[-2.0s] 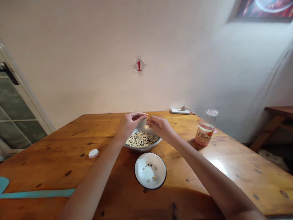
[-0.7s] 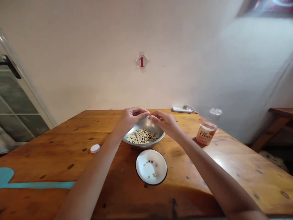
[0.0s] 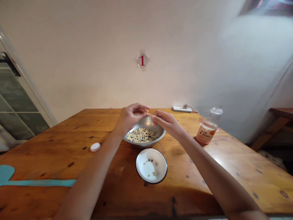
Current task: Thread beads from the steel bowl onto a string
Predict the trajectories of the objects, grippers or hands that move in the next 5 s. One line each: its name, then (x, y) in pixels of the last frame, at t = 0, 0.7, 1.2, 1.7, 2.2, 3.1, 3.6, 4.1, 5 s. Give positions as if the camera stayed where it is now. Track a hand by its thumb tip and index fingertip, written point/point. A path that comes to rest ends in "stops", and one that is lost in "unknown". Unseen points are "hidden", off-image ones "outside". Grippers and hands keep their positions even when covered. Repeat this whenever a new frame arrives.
left hand: (150, 115)/(149, 109) (149, 115)/(150, 109) (149, 115)/(150, 109) (148, 115)/(151, 112) (148, 115)/(149, 115) (149, 112)/(149, 108) (151, 114)/(151, 113) (151, 115)/(151, 114) (150, 113)/(150, 111)

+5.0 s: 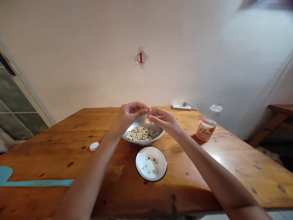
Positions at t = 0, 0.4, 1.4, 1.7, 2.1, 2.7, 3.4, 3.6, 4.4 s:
small cream beads: hidden (148, 109) (150, 111) (150, 111) (151, 112) (153, 113) hidden hidden hidden
left hand: (150, 111)/(149, 109) (150, 112)/(147, 106) (151, 113)/(149, 111) (150, 113)/(150, 110) (151, 113)/(150, 111) (153, 114)/(153, 112) (153, 114)/(152, 112) (153, 114)/(152, 112) (151, 114)/(156, 112)
right hand: (148, 117)/(149, 119) (152, 115)/(155, 121) (154, 116)/(158, 121) (156, 115)/(159, 120) (155, 115)/(158, 121) (158, 117)/(161, 123) (160, 118)/(162, 122) (160, 117)/(162, 122) (158, 119)/(160, 123)

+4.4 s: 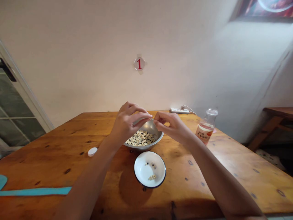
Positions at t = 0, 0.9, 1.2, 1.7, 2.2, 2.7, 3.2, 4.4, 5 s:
left hand: (149, 119)/(153, 117) (150, 118)/(150, 118) (150, 117)/(148, 120) (149, 116)/(145, 114) (150, 118)/(147, 112) (150, 119)/(147, 114) (151, 121)/(149, 117) (124, 133)/(122, 133) (144, 163)/(143, 163)
right hand: (155, 124)/(158, 128) (152, 119)/(154, 121) (152, 118)/(153, 121) (151, 119)/(152, 121) (152, 118)/(155, 120) (153, 118)/(154, 120) (153, 119)/(153, 122) (139, 139)/(141, 139) (156, 165)/(151, 159)

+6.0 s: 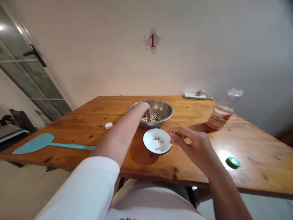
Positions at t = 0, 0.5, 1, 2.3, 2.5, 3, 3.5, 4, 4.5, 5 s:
right hand: (171, 133)/(166, 134) (174, 130)/(169, 132) (173, 130)/(169, 131) (156, 125)/(160, 131) (155, 125)/(160, 131) (155, 125)/(157, 129) (155, 125)/(155, 128) (154, 127)/(153, 129) (155, 128)/(154, 128) (158, 128)/(157, 128)

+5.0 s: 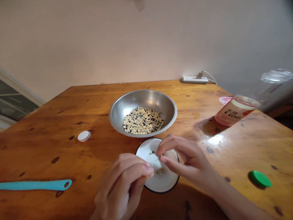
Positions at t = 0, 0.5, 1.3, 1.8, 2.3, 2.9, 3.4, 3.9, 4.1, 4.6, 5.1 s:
thin clear beading string: (157, 159) (157, 162) (159, 159) (159, 158) (159, 156) (159, 153) (158, 163) (157, 164) (157, 163) (160, 160) (158, 158)
left hand: (145, 169)/(150, 173) (144, 168)/(150, 171) (142, 165)/(154, 158) (141, 165)/(154, 155) (143, 162)/(154, 152) (136, 160)/(148, 152) (139, 180)/(154, 170) (138, 186)/(157, 173) (139, 178)/(157, 169) (142, 161)/(150, 155) (143, 162)/(152, 155)
right hand: (160, 159)/(159, 159) (159, 162)/(155, 160) (162, 161)/(168, 167) (163, 162)/(166, 167) (166, 160)/(169, 167) (164, 155)/(167, 162) (162, 163)/(163, 171) (163, 162)/(164, 172) (163, 162)/(165, 172) (166, 162)/(163, 171) (164, 160)/(164, 172)

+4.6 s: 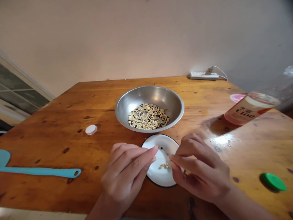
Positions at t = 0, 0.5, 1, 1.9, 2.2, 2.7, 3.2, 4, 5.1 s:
thin clear beading string: (167, 155) (164, 153) (165, 152) (163, 156) (160, 157) (159, 155) (161, 153) (157, 151) (156, 156)
pinch of cream beads: hidden hidden hidden (160, 160) (157, 160) (158, 154) (154, 152) (149, 150) (147, 151)
left hand: (148, 155)/(156, 149) (149, 156)/(159, 149) (146, 155)/(158, 149) (152, 160)/(164, 154) (153, 161)/(163, 152) (153, 156)/(164, 149) (149, 156)/(161, 149) (148, 153)/(156, 144) (146, 153)/(145, 136)
right hand: (173, 157)/(170, 165) (171, 155)/(170, 167) (170, 154)/(169, 163) (166, 157)/(162, 159) (162, 160)/(161, 163) (160, 157)/(160, 159) (160, 156)/(159, 151) (163, 154)/(161, 157) (161, 158)/(160, 161)

